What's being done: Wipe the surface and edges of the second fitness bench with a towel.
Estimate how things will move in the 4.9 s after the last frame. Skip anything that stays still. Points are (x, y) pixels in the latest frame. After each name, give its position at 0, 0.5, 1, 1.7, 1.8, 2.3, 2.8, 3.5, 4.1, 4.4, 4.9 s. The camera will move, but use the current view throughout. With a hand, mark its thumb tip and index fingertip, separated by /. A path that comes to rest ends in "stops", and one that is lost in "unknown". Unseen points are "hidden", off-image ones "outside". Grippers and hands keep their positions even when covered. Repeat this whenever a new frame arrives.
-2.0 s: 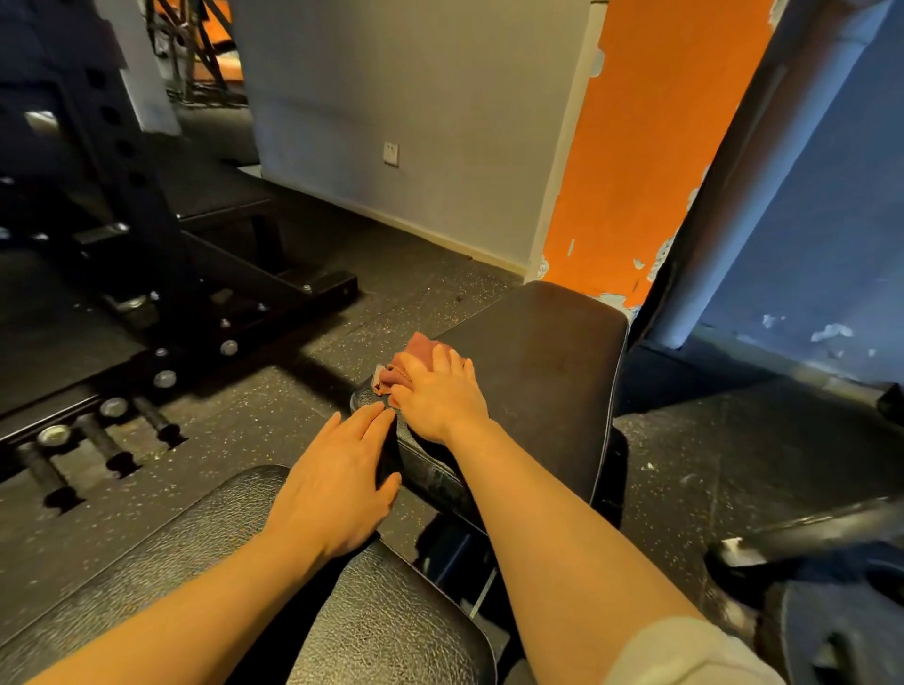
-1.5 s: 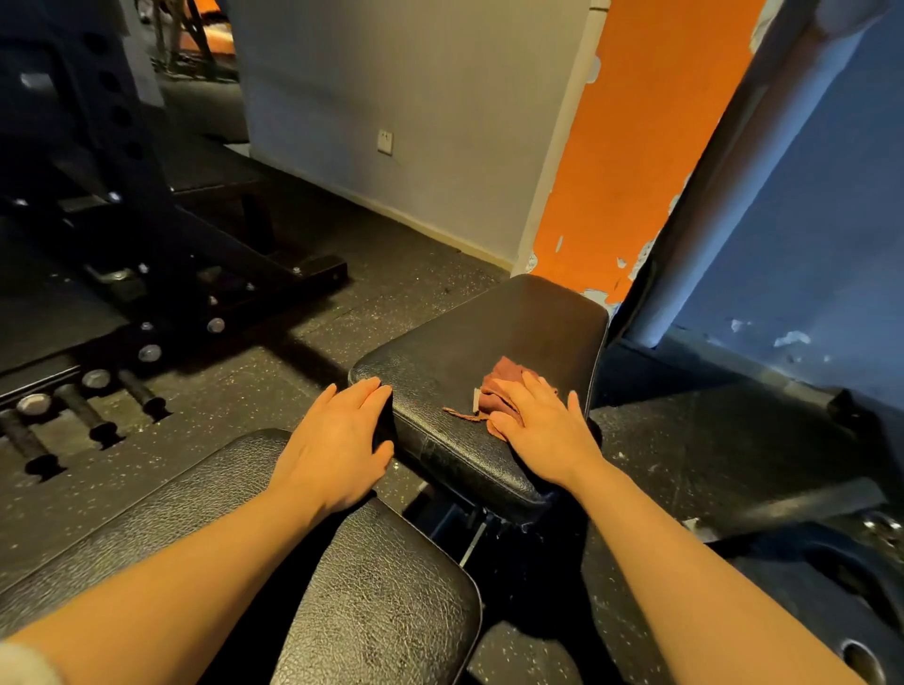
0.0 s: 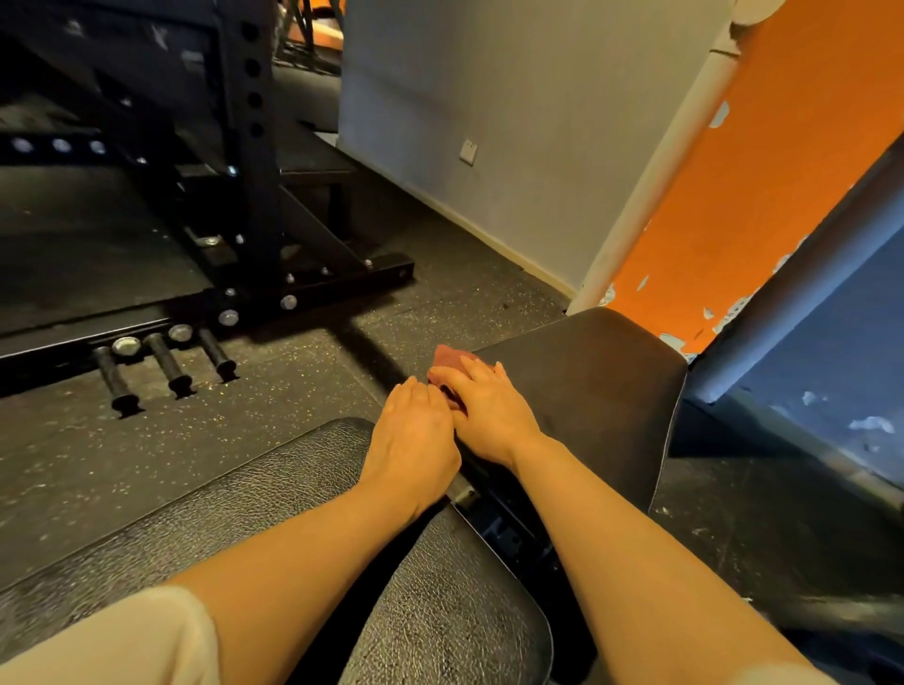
reddish-brown towel: (449, 364) (466, 460) (429, 398) (514, 482) (537, 504) (530, 482) (634, 566) (672, 559) (683, 568) (652, 565) (645, 558)
left hand: (445, 423)/(442, 387) (402, 500)/(384, 447) (398, 500)/(397, 425) (421, 535)/(416, 486) (423, 535)/(419, 482) (430, 533)/(432, 481) (429, 535)/(426, 484) (435, 531)/(426, 505) (627, 539)/(646, 492) (637, 544)/(646, 501) (633, 543)/(645, 505)
right hand: (445, 403)/(429, 369) (480, 504)/(472, 486) (449, 460)/(439, 439) (564, 567)/(526, 528) (588, 594)/(549, 549) (561, 557)/(534, 522) (653, 655)/(637, 609) (686, 606)/(667, 545) (667, 559)/(689, 525) (630, 584)/(652, 537) (635, 571)/(665, 528)

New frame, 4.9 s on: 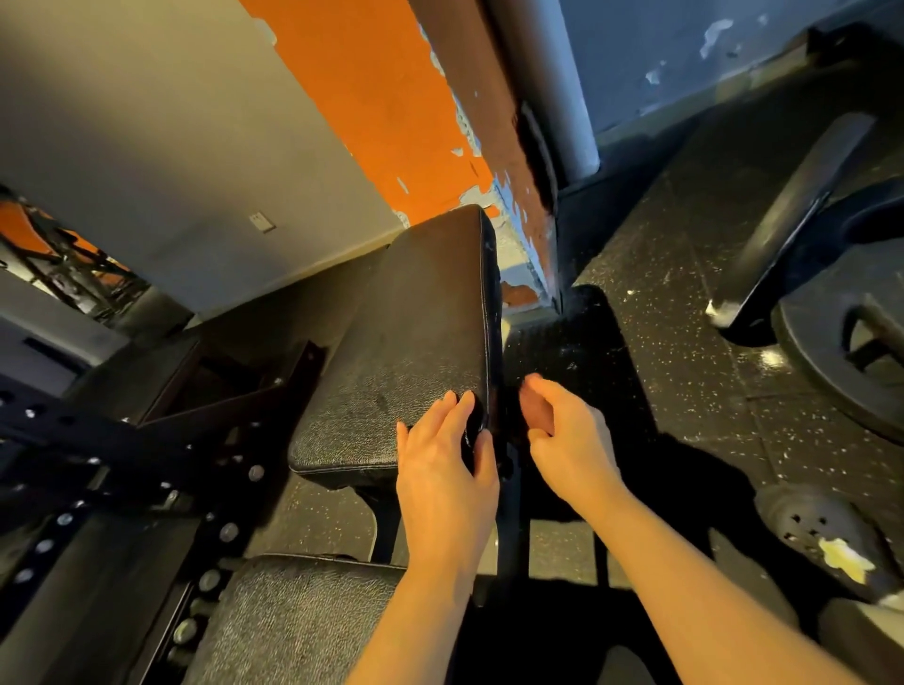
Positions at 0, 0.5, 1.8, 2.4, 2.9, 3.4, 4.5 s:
reddish-brown towel: (535, 407) (510, 350) (502, 319) (512, 295) (513, 296) (506, 284) (502, 278)
left hand: (483, 426)/(469, 387) (476, 427)/(470, 389) (460, 340)/(468, 315) (459, 342)/(467, 316) (461, 341)/(470, 314) (459, 338)/(466, 315) (454, 262)/(458, 247)
right hand: (535, 425)/(530, 367) (515, 370)/(507, 316) (513, 348)/(495, 322) (509, 317)/(500, 282) (506, 320)/(502, 290) (498, 303)/(493, 272) (497, 308)/(492, 264)

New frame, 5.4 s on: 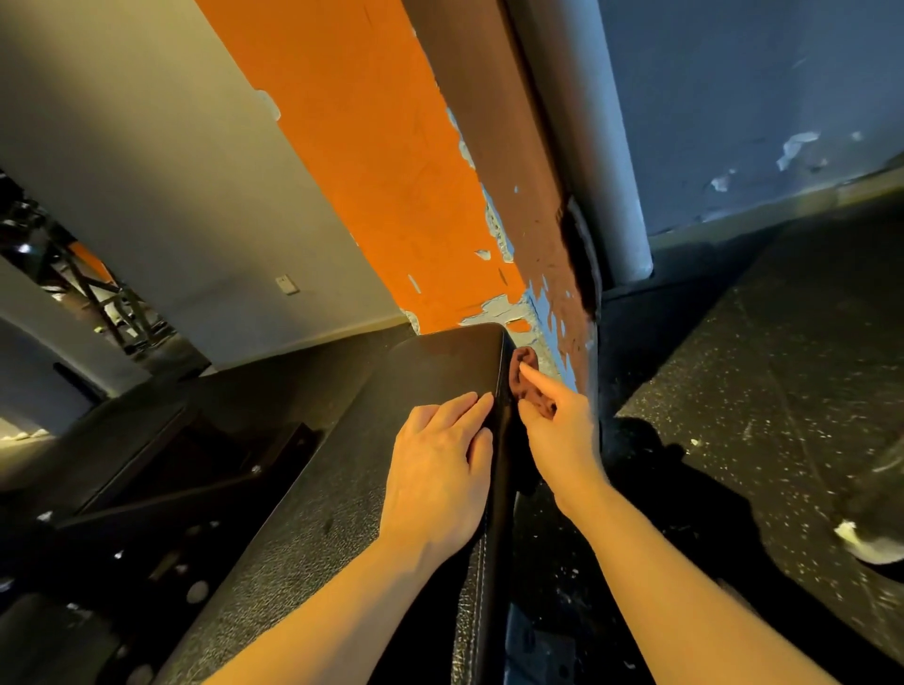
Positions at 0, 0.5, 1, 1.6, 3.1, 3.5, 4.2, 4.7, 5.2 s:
reddish-brown towel: (527, 379) (521, 402) (520, 392) (527, 418) (525, 356) (526, 405) outside outside (260, 668)
left hand: (483, 417)/(492, 381) (485, 422)/(492, 387) (484, 423)/(493, 387) (485, 423)/(491, 387) (484, 419)/(496, 380) (463, 432)/(482, 407) outside outside outside
right hand: (523, 404)/(522, 361) (517, 433)/(510, 389) (522, 411)/(506, 375) (524, 440)/(519, 393) (518, 364)/(509, 335) (520, 417)/(505, 376) outside outside outside

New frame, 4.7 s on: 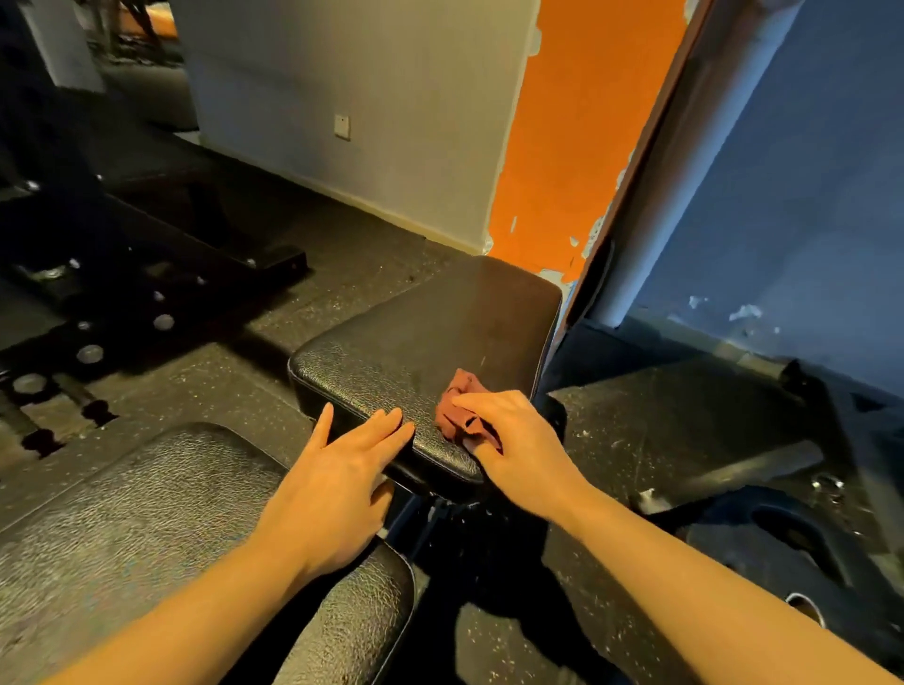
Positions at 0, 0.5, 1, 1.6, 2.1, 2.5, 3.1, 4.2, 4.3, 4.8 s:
reddish-brown towel: (462, 407) (428, 364) (495, 398) (395, 379) (280, 444) (61, 446) (246, 496) outside outside (223, 462)
left hand: (394, 469)/(417, 396) (382, 467)/(413, 397) (341, 445)/(364, 414) (305, 451)/(310, 408) (211, 447)/(218, 405) (46, 469)/(59, 394) (230, 536)/(267, 494) outside outside (140, 398)/(155, 410)
right hand: (475, 434)/(450, 392) (428, 387)/(404, 366) (496, 382)/(489, 339) (380, 414)/(349, 377) (322, 448)/(271, 403) (339, 549)/(327, 500) (376, 638)/(392, 556) outside outside (293, 429)/(269, 401)

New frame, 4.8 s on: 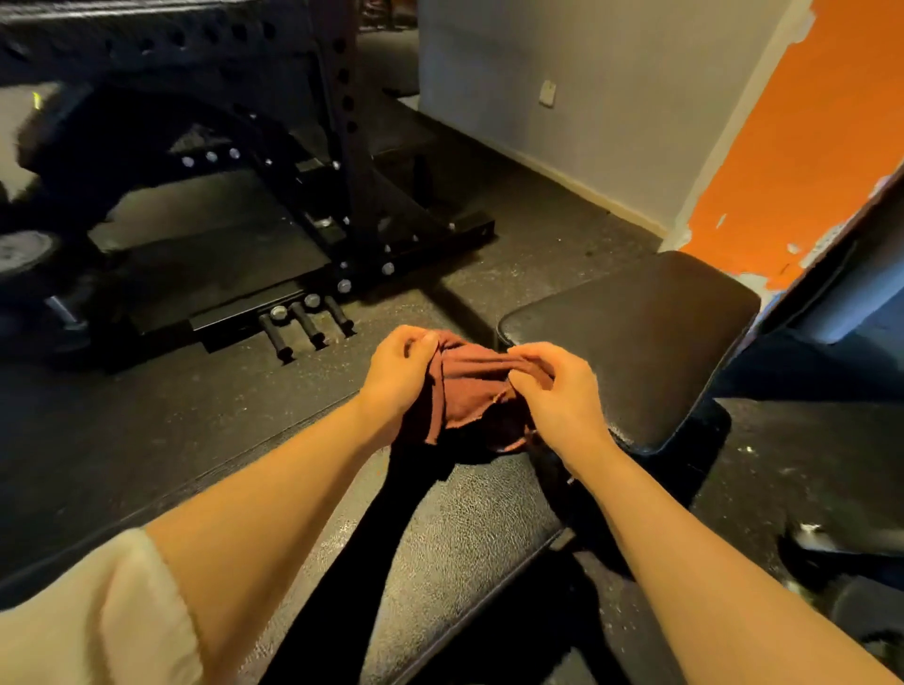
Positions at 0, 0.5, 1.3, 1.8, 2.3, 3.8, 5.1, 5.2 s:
reddish-brown towel: (473, 388) (356, 441) hidden hidden hidden hidden outside outside
left hand: (435, 339)/(439, 347) (324, 421)/(348, 385) unknown
right hand: (516, 379)/(506, 357) (408, 444)/(392, 421) unknown

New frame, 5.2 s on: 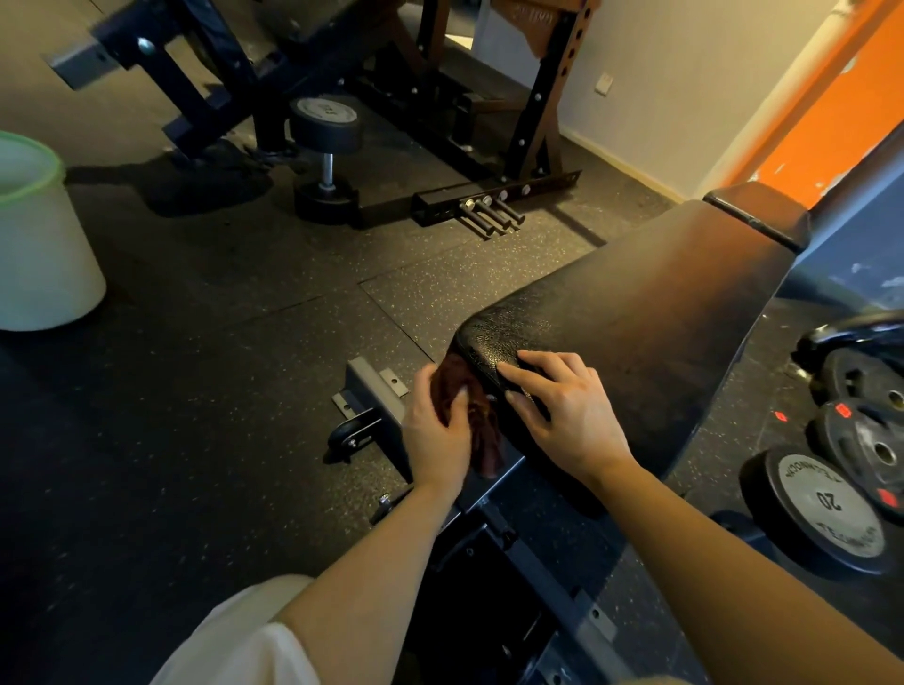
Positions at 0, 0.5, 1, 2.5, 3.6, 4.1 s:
reddish-brown towel: (465, 403) (468, 427) (475, 428) (523, 493) (589, 528) (552, 493)
left hand: (462, 391)/(447, 371) (462, 416)/(447, 393) (468, 412)/(453, 386) (525, 475)/(524, 450) (610, 539)/(598, 499) (559, 492)/(562, 464)
right hand: (512, 393)/(504, 366) (514, 391)/(504, 365) (513, 391)/(504, 363) (511, 393)/(505, 365) (604, 414)/(590, 401) (601, 419)/(592, 405)

